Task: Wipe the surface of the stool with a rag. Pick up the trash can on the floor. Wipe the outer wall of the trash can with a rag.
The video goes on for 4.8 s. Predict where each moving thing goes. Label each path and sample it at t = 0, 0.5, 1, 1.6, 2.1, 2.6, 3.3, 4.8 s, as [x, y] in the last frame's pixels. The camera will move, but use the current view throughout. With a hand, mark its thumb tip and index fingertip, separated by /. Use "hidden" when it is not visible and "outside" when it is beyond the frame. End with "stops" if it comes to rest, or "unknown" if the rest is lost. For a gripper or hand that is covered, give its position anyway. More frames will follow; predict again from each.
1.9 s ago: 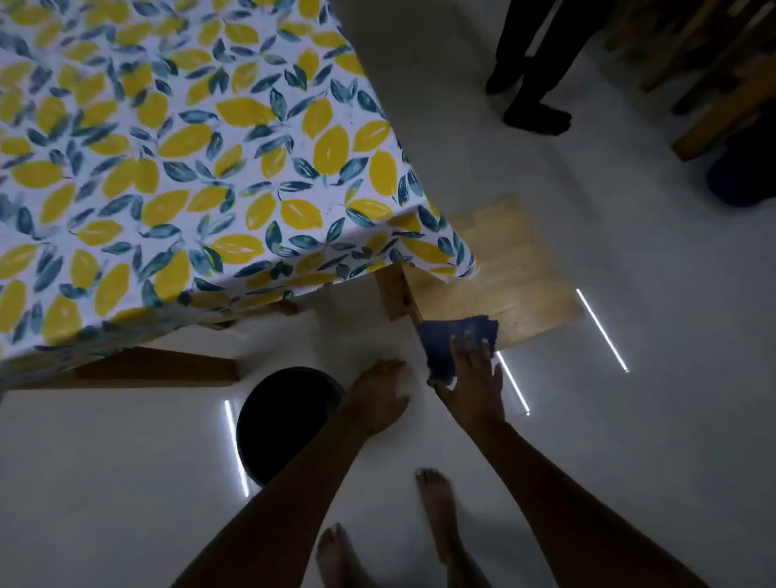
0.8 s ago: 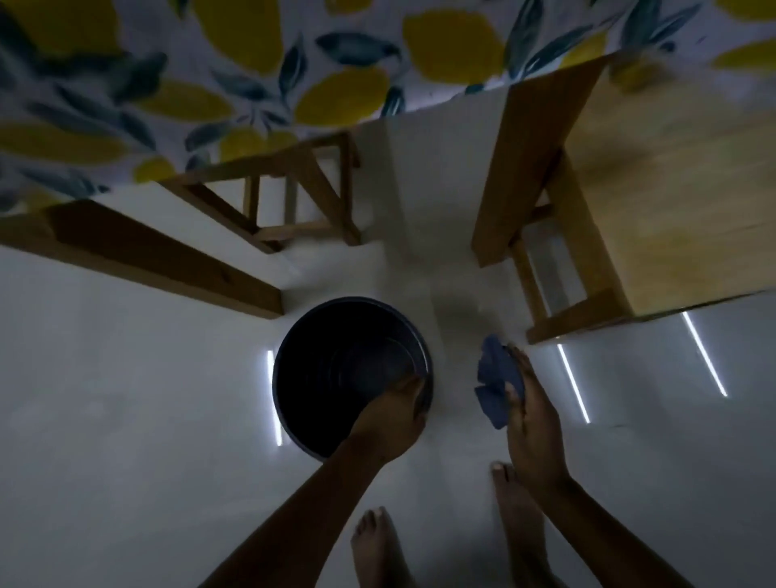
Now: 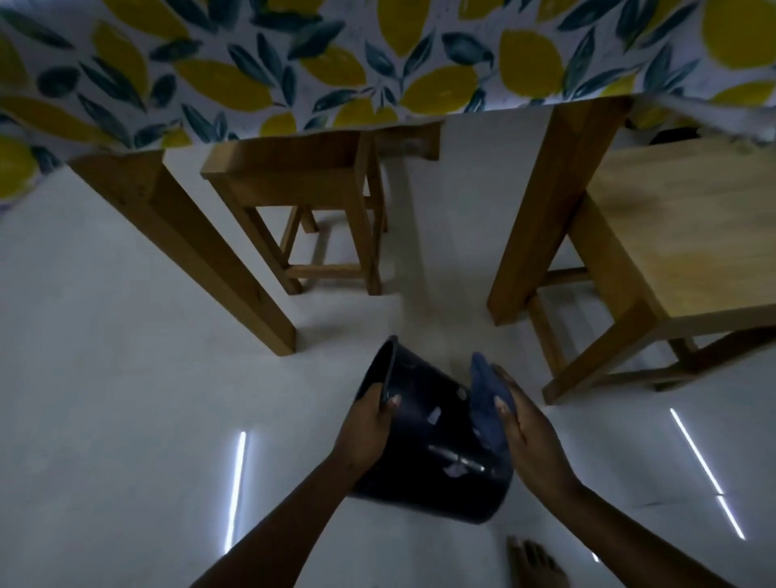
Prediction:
blue rag: [489, 400] [437, 408] [448, 413] [449, 426] [444, 417] [447, 399] [447, 421] [454, 435]
black plastic trash can: [430, 439] [423, 434] [421, 428] [430, 420] [427, 431] stops
left hand: [397, 394]/[399, 392] [390, 384]/[393, 384] [390, 377]/[395, 376] [397, 378]/[393, 364] [392, 375]/[397, 379] [391, 395]/[395, 385] [399, 376]/[402, 379] [399, 376]/[399, 383]
right hand: [491, 398]/[489, 364] [421, 426]/[417, 394] [441, 409]/[448, 377] [420, 449]/[420, 409] [425, 419]/[427, 386] [444, 395]/[445, 370] [420, 432]/[418, 396] [420, 451]/[426, 410]

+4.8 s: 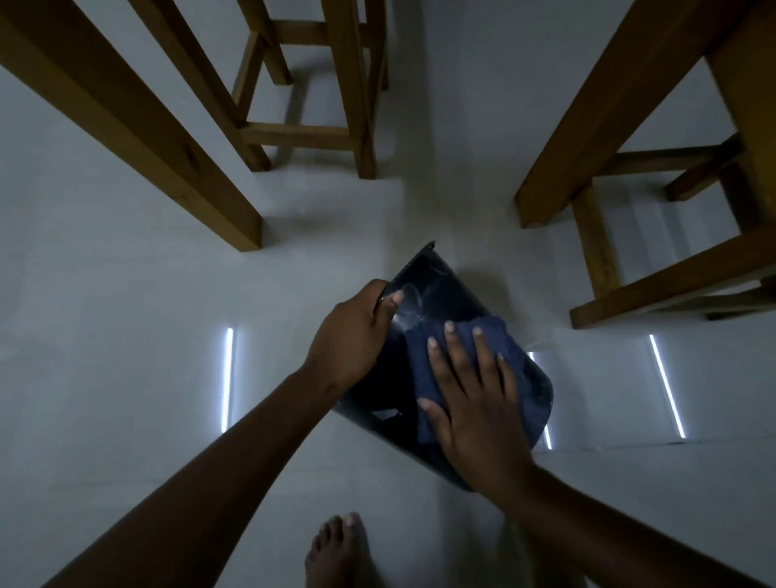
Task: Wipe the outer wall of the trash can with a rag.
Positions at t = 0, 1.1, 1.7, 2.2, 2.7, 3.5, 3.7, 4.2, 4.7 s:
blue rag: [473, 373] [477, 337] [481, 368] [479, 343] [482, 333] [492, 330] [494, 367] [488, 333] [499, 334]
black plastic trash can: [441, 372] [442, 379] [457, 380] [456, 383] [460, 370] [469, 367] [466, 375] [468, 371] [464, 362]
left hand: [399, 288]/[398, 297] [404, 289]/[397, 318] [418, 298]/[412, 304] [423, 315]/[422, 306] [420, 295]/[415, 303] [415, 298]/[412, 312] [426, 301]/[419, 306] [433, 298]/[427, 302] [410, 300]/[402, 318]
right hand: [422, 392]/[435, 337] [481, 336]/[486, 304] [446, 385]/[448, 333] [470, 341]/[478, 295] [480, 333]/[491, 293] [500, 324]/[505, 292] [453, 379]/[456, 327] [489, 328]/[490, 290] [499, 331]/[507, 291]

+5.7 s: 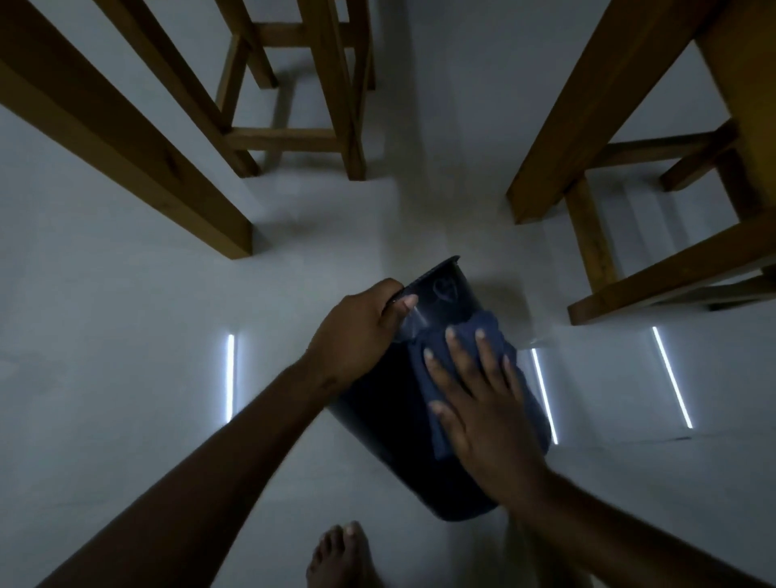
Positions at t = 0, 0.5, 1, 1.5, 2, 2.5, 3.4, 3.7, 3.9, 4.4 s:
blue rag: [467, 373] [471, 329] [498, 328] [496, 318] [481, 375] [463, 382] [474, 329] [465, 368] [472, 313] [535, 328]
black plastic trash can: [439, 390] [446, 375] [452, 371] [458, 359] [435, 381] [430, 386] [449, 360] [454, 346] [451, 355] [397, 315]
left hand: [412, 290]/[406, 310] [406, 298]/[410, 304] [405, 290]/[414, 299] [398, 316]/[395, 326] [404, 295]/[412, 276] [400, 299]/[405, 288] [388, 314]/[394, 323] [398, 295]/[405, 306] [396, 293]/[402, 308] [428, 335]/[414, 337]
right hand: [436, 398]/[429, 346] [467, 327]/[476, 280] [498, 323]/[504, 285] [497, 315]/[507, 273] [443, 400]/[445, 343] [439, 405]/[439, 348] [471, 324]/[479, 282] [415, 425]/[418, 357] [455, 323]/[470, 277] [551, 315]/[526, 302]

